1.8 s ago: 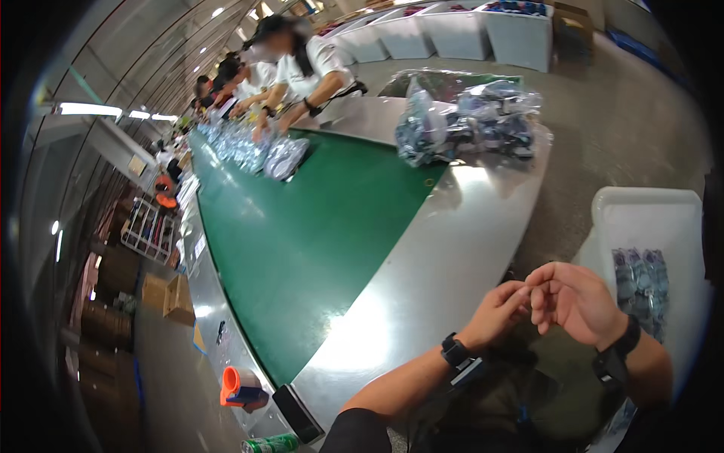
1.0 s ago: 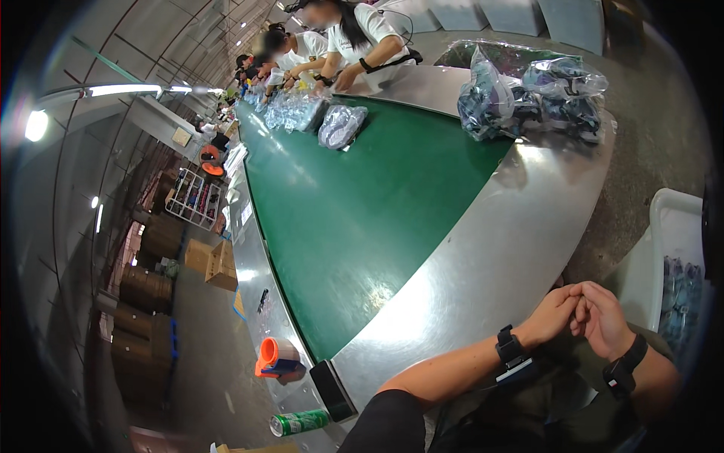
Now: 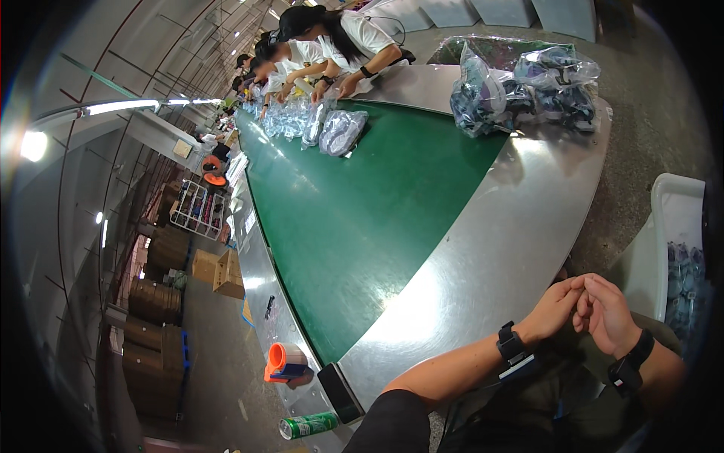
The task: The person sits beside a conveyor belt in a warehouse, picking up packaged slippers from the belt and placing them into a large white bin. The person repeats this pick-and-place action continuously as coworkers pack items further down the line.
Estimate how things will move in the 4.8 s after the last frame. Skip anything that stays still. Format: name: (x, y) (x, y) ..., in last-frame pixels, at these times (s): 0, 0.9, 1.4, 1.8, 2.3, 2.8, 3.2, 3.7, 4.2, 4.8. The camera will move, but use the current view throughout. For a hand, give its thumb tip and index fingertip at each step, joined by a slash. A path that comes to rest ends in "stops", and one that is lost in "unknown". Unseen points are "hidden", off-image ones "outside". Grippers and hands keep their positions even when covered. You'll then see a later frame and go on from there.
left hand: (584, 284)/(593, 295) (583, 281)/(596, 288) (583, 286)/(598, 283) (583, 285)/(599, 281) (583, 284)/(599, 281) (583, 284)/(599, 281) (583, 285)/(598, 284) (572, 290)/(579, 307) (550, 273)/(555, 291) (543, 268)/(538, 282)
right hand: (592, 277)/(579, 286) (592, 277)/(579, 285) (591, 278)/(578, 286) (592, 278)/(578, 286) (591, 278)/(578, 286) (592, 278)/(578, 286) (592, 279)/(579, 287) (582, 277)/(571, 288) (558, 268)/(550, 282) (555, 267)/(550, 282)

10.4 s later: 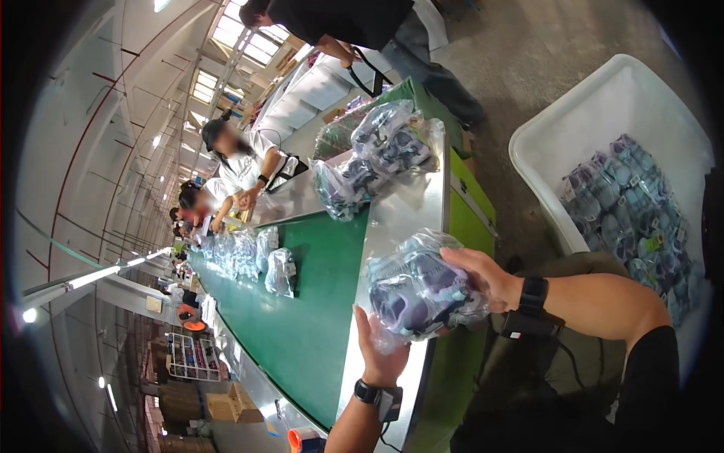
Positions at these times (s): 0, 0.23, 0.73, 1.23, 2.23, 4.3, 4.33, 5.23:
bagged pair of blue and purple slippers: (421, 290) (421, 293) (399, 305) (497, 351) (572, 213) hidden hidden (575, 208)
bagged pair of blue and purple slippers: (281, 272) (281, 272) (281, 272) (281, 272) (281, 272) (306, 273) (306, 272) (315, 283)
left hand: (356, 306)/(395, 285) (363, 299)/(399, 281) (358, 313)/(385, 292) (417, 322)/(454, 307) (382, 311)/(396, 309) (314, 281)/(323, 285) (311, 280)/(323, 284) (310, 304)/(314, 287)
right hand: (447, 249)/(427, 264) (444, 244)/(426, 260) (425, 283)/(407, 267) (518, 325)/(504, 325) (587, 234)/(590, 228) (497, 283)/(490, 284) (497, 283)/(489, 284) (495, 275)/(486, 278)

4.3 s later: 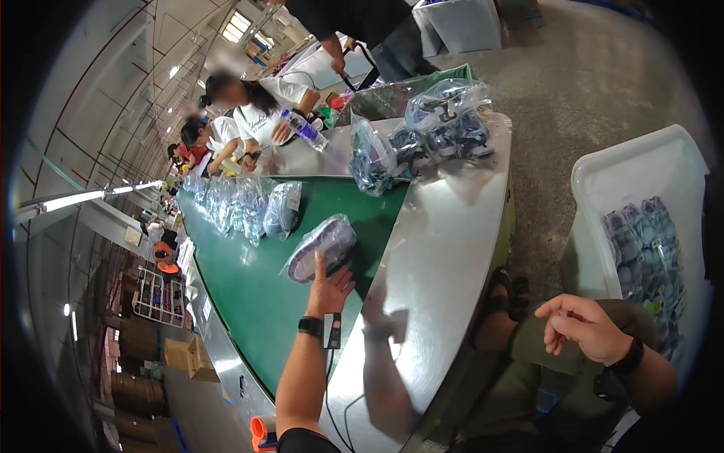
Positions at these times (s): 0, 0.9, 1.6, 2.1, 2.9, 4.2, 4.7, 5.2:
bagged pair of blue and purple slippers: (320, 249) (326, 264) (420, 298) (450, 337) (588, 421) (641, 315) (598, 308) hidden
left hand: (317, 257)/(326, 262) (309, 284)/(317, 265) (384, 310)/(406, 293) (406, 330)/(433, 311) (473, 384)/(491, 354) (428, 316)/(430, 310) (427, 320)/(428, 313) (441, 315)/(450, 310)
right hand: (556, 319)/(543, 316) (560, 311)/(545, 310) (566, 307)/(551, 304) (567, 308)/(551, 303) (567, 393)/(543, 357) (661, 328)/(654, 321) (590, 330)/(587, 337) (629, 320)/(624, 321)

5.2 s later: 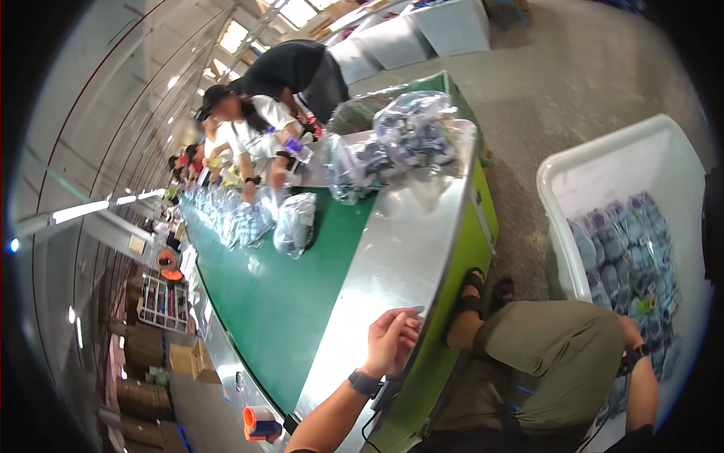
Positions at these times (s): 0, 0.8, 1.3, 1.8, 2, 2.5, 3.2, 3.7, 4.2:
bagged pair of blue and purple slippers: (294, 224) (294, 224) (294, 224) (312, 230) (300, 240) (345, 293) (402, 357) (595, 410) (654, 250)
left hand: (405, 314)/(415, 310) (368, 299)/(382, 296) (296, 238)/(288, 237) (311, 246)/(311, 254) (319, 274)/(304, 268) (332, 294)/(315, 283) (363, 348)/(383, 307) (449, 377)/(452, 320) (385, 319)/(387, 311)
right hand: (616, 321)/(612, 322) (521, 274)/(495, 288) (523, 279)/(506, 289) (523, 284)/(508, 294) (517, 287)/(503, 296) (508, 288)/(493, 295) (495, 285)/(481, 293) (574, 356)/(563, 337) (688, 269)/(677, 262)

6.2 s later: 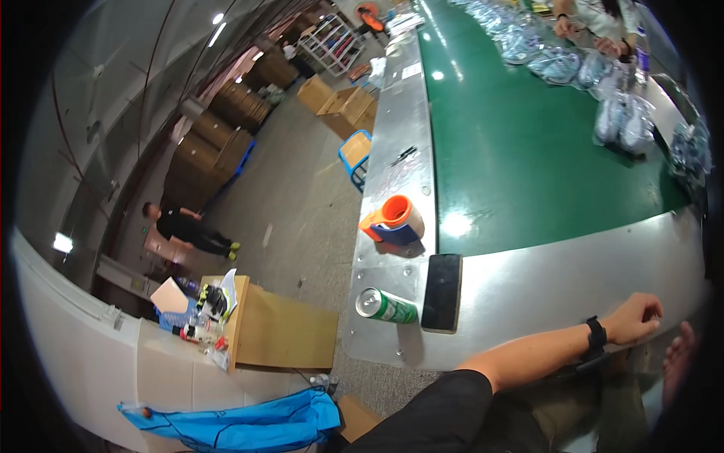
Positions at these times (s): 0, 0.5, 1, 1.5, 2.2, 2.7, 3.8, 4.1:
left hand: (652, 324)/(653, 317) (654, 318)/(654, 318) (650, 322)/(652, 320) (644, 323)/(648, 318) (647, 323)/(650, 319) (647, 323)/(650, 318) (648, 283)/(649, 283) (628, 134)/(607, 112)

